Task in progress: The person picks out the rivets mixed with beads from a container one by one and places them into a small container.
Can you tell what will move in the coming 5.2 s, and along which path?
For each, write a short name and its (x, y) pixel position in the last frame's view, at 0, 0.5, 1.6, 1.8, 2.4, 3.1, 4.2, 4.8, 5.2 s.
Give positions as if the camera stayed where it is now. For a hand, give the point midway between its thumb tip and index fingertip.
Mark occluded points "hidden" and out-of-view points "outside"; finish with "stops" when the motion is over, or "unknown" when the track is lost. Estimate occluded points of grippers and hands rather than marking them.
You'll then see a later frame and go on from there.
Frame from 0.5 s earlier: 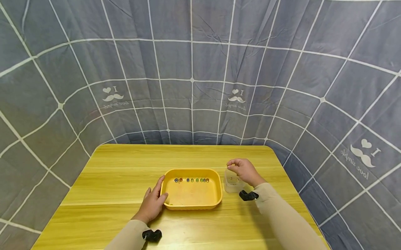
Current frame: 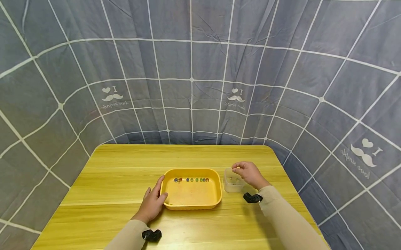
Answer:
right hand: (231, 169) (232, 174) (232, 174) (232, 174) (234, 176) (233, 175) (198, 170) (176, 175) (171, 180)

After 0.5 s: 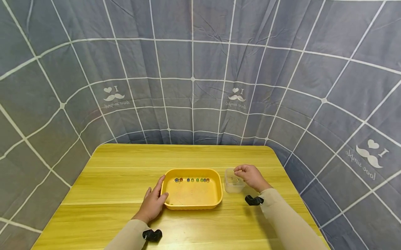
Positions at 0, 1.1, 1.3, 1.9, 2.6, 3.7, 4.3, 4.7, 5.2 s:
right hand: (233, 172) (233, 173) (233, 173) (236, 175) (235, 173) (200, 169) (178, 174) (173, 179) (174, 183)

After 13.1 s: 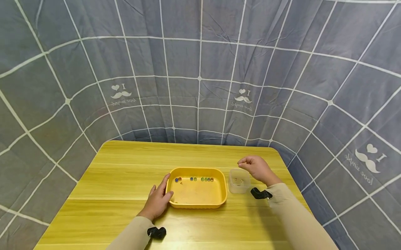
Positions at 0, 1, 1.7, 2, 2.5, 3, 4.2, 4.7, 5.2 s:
small gold rivet: (239, 165) (245, 169) (242, 175) hidden hidden hidden hidden hidden hidden
right hand: (237, 165) (243, 170) (240, 175) (240, 173) (242, 169) (237, 165) (187, 169) (178, 182) (175, 188)

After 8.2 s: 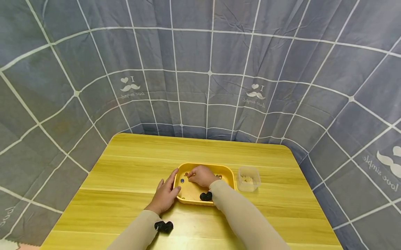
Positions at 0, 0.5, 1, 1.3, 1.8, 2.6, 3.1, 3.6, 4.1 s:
small gold rivet: (189, 178) (189, 179) (189, 178) (189, 177) (198, 170) (231, 162) (243, 165) (251, 169) (253, 171)
right hand: (185, 180) (186, 181) (187, 180) (186, 178) (195, 170) (228, 163) (241, 166) (249, 169) (252, 171)

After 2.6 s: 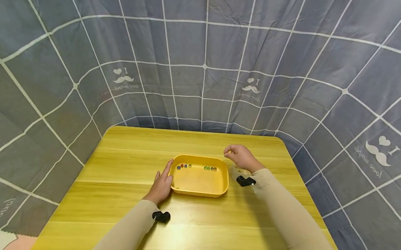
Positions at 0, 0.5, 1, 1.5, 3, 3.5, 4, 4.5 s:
small gold rivet: (224, 154) (236, 158) (243, 161) (246, 163) (246, 165) hidden hidden hidden
right hand: (222, 155) (235, 158) (242, 161) (244, 163) (244, 166) (241, 165) (218, 164) (185, 168)

